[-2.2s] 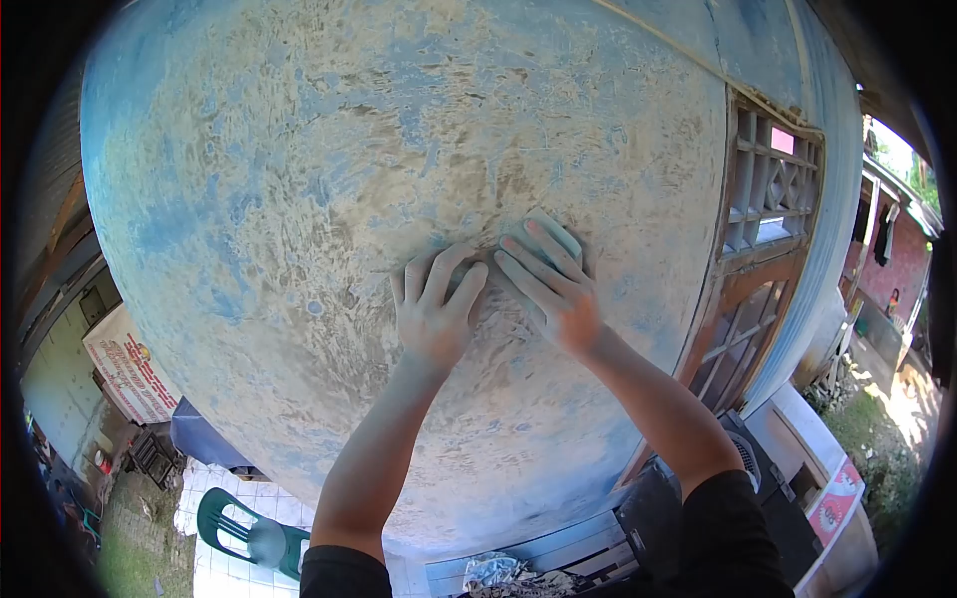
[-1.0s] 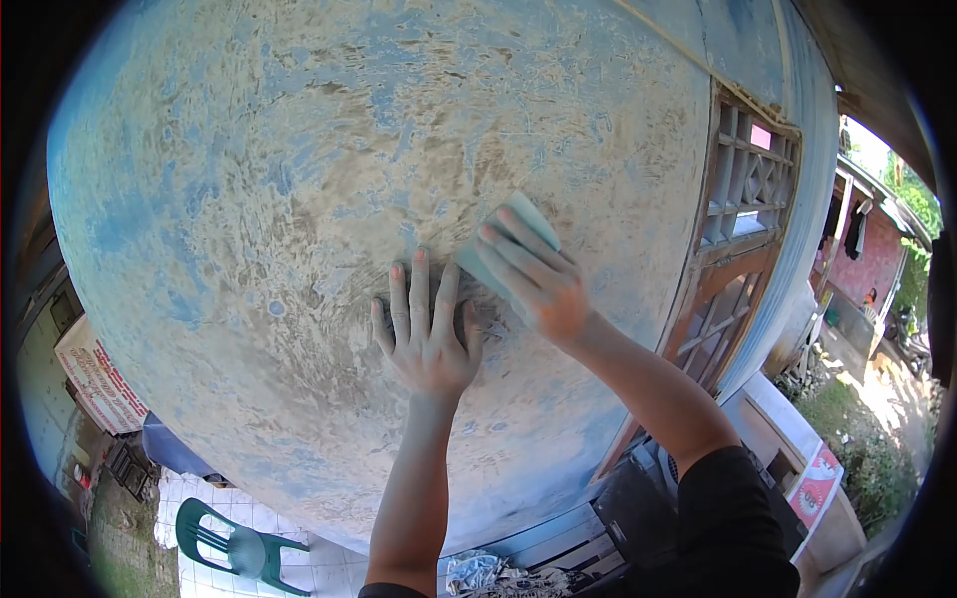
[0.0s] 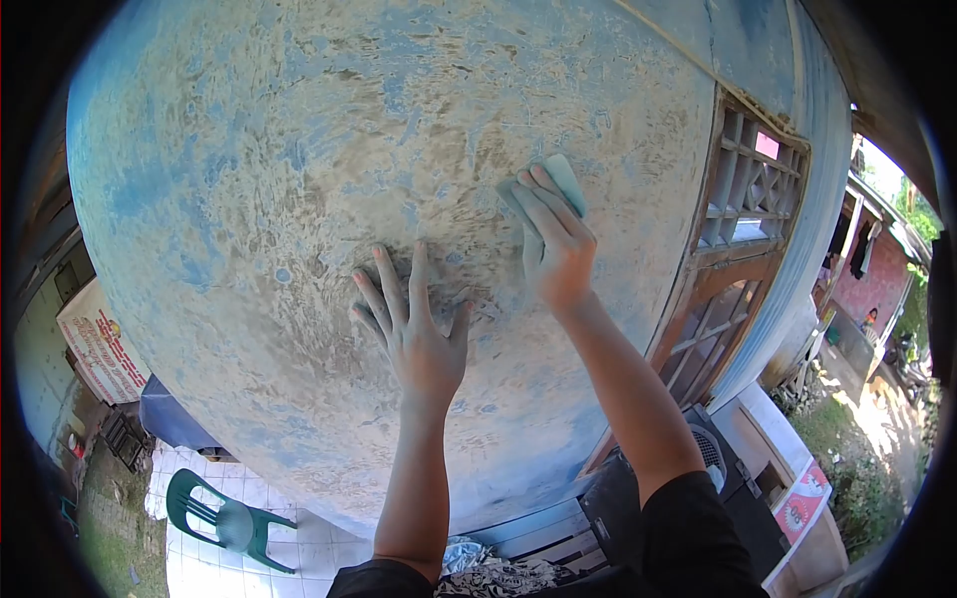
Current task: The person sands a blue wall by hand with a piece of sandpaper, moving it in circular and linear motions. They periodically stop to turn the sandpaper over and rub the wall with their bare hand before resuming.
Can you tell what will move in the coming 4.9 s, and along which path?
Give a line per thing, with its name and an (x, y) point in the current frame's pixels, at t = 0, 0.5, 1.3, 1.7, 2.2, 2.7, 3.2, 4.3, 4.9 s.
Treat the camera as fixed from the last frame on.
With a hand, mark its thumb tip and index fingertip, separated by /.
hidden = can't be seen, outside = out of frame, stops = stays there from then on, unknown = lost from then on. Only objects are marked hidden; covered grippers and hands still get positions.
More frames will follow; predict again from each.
folded pale blue-green sandpaper: (547, 191) (507, 228) (515, 226) (542, 188) (528, 175) (498, 227) (507, 220) (508, 213) (515, 189)
right hand: (526, 213)/(518, 186) (497, 235)/(484, 216) (514, 249)/(490, 240) (534, 212)/(518, 194) (522, 203)/(504, 187) (509, 230)/(488, 217) (517, 232)/(493, 224) (509, 229)/(489, 221) (517, 214)/(503, 202)

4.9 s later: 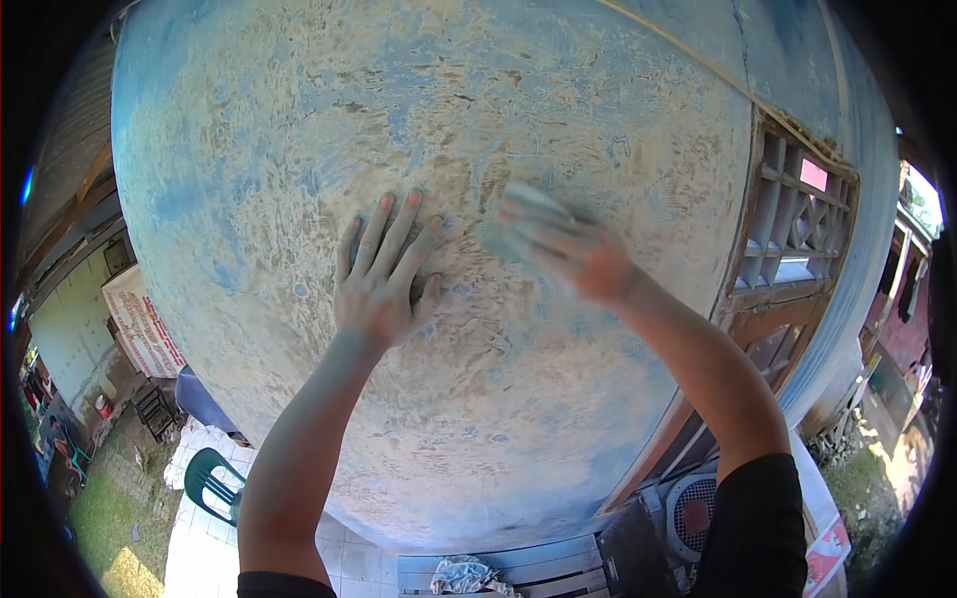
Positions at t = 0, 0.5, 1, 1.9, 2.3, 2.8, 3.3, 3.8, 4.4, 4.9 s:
folded pale blue-green sandpaper: (526, 221) (518, 267) (507, 270) (530, 222) (526, 222) (541, 163) (499, 185) (493, 247) (515, 238) (549, 203)
left hand: (435, 270)/(432, 220) (429, 280)/(435, 231) (429, 283)/(436, 231) (428, 280)/(432, 232) (427, 281)/(433, 235) (424, 285)/(432, 239) (425, 283)/(431, 242) (417, 285)/(430, 244) stops
right hand: (528, 247)/(511, 236) (523, 276)/(493, 263) (517, 280)/(492, 264) (520, 266)/(498, 251) (517, 267)/(494, 259) (529, 196)/(513, 171) (503, 220)/(473, 190) (503, 262)/(470, 238) (515, 262)/(483, 243) (532, 245)/(507, 222)

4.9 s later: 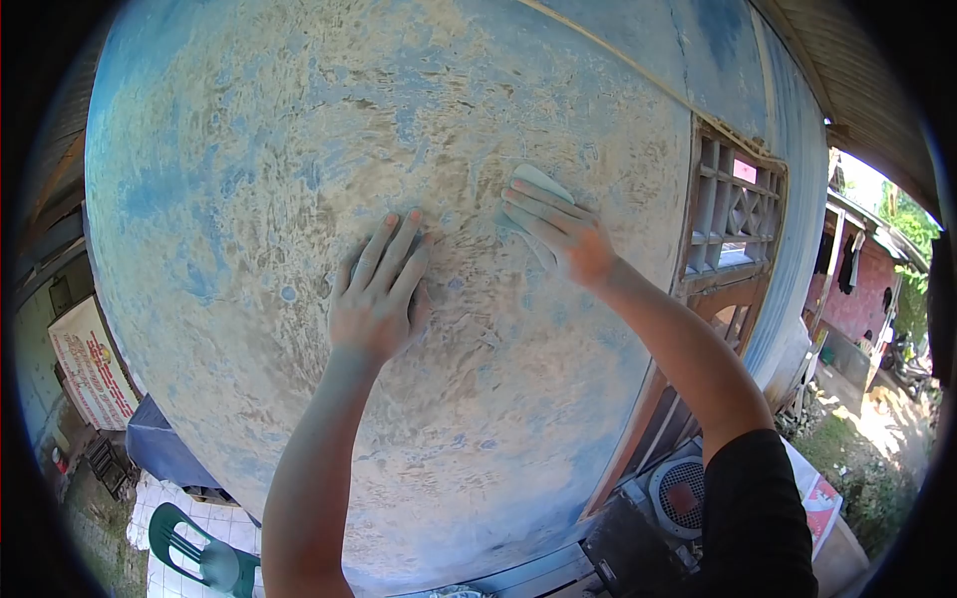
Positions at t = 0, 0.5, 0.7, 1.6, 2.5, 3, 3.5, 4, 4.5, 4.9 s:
folded pale blue-green sandpaper: (535, 199) (506, 232) (524, 220) (515, 265) (568, 439) (594, 361) (564, 274) (554, 305) (530, 336) (533, 322)
left hand: (410, 283)/(424, 240) (412, 279)/(425, 238) (413, 281)/(422, 246) (417, 296)/(426, 255) (542, 458)/(545, 461) (531, 412)/(523, 408) (467, 299)/(467, 270) (466, 303)/(465, 281) stops
right hand: (519, 238)/(499, 217) (502, 263)/(484, 239) (521, 259)/(494, 244) (495, 311)/(481, 278) (564, 446)/(547, 427) (578, 364)/(571, 357) (547, 279)/(545, 267) (532, 311)/(529, 293) (518, 339)/(514, 321) (516, 331)/(513, 311)

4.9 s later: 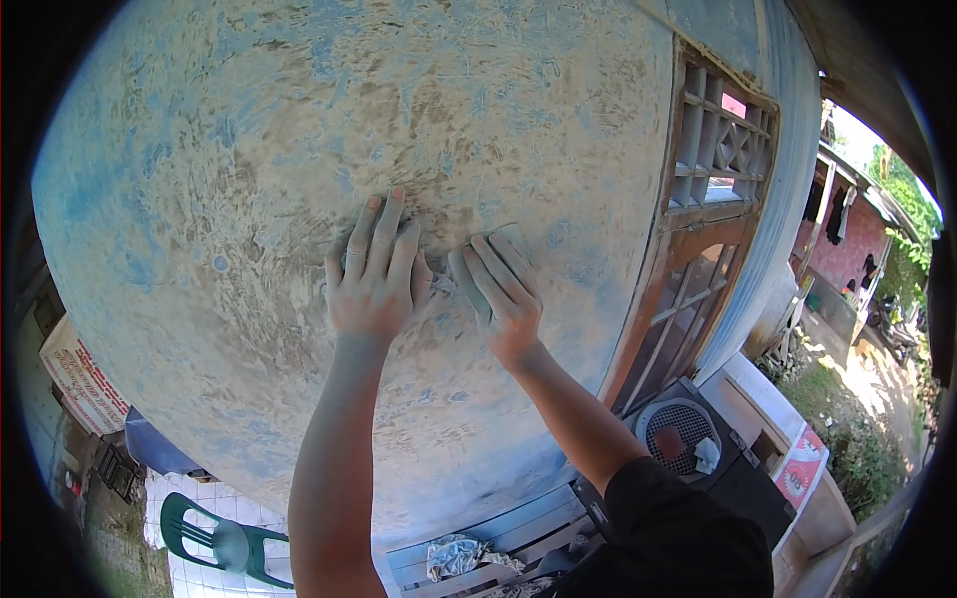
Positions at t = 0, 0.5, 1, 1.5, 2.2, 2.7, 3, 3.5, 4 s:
left hand: (410, 250)/(406, 226) (412, 249)/(407, 225) (411, 251)/(407, 227) (408, 262)/(397, 232) (437, 330)/(388, 268) (450, 322)/(386, 270) (437, 330)/(393, 275) (433, 335)/(394, 282) (436, 336)/(398, 285)
right hand: (474, 275)/(468, 253) (486, 282)/(478, 259) (476, 265)/(467, 243) (478, 276)/(464, 256) (494, 286)/(486, 267) (478, 264)/(471, 243) (484, 289)/(476, 266) (473, 262)/(467, 239) (481, 261)/(474, 235)

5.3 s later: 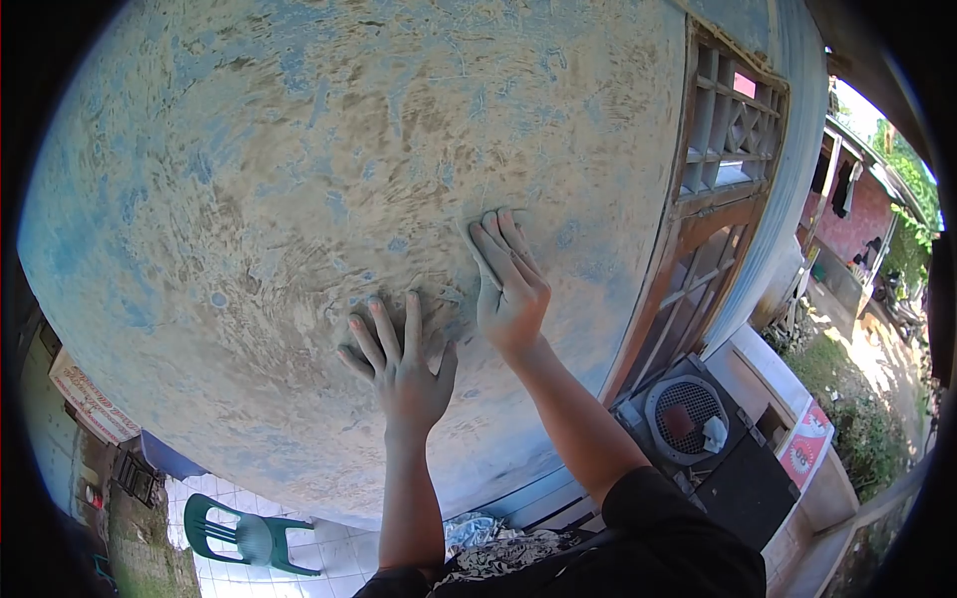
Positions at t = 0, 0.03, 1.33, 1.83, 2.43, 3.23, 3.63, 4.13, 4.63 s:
folded pale blue-green sandpaper: (496, 239) (500, 250) (505, 278) (537, 263) (592, 218) (496, 256) (493, 260) (498, 261) (486, 241)
left hand: (448, 345)/(409, 297) (448, 345)/(409, 296) (449, 349)/(415, 303) (447, 355)/(416, 311) (458, 348)/(419, 310) (445, 347)/(387, 307) stops
right hand: (490, 259)/(481, 231) (493, 264)/(482, 237) (497, 288)/(486, 268) (534, 272)/(523, 254) (580, 217)/(585, 189) (483, 273)/(477, 241) (484, 277)/(476, 253) (492, 274)/(482, 253) (484, 260)/(470, 233)

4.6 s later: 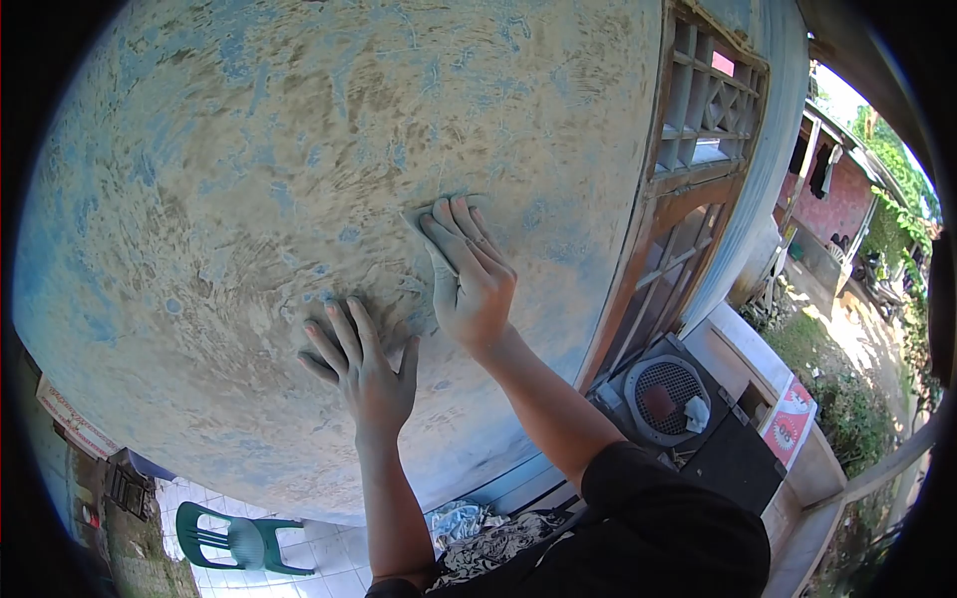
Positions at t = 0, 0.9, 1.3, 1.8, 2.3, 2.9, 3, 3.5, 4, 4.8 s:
folded pale blue-green sandpaper: (446, 226) (448, 220) (467, 249) (448, 228) (492, 328) (565, 312) (579, 307) (539, 276) (520, 254) (522, 259)
right hand: (444, 246)/(428, 218) (447, 244)/(426, 216) (455, 264)/(443, 238) (436, 251)/(427, 220) (510, 313)/(495, 302) (548, 317)/(539, 305) (566, 307)/(558, 297) (530, 271)/(516, 269) (519, 261)/(519, 229) (518, 269)/(522, 247)

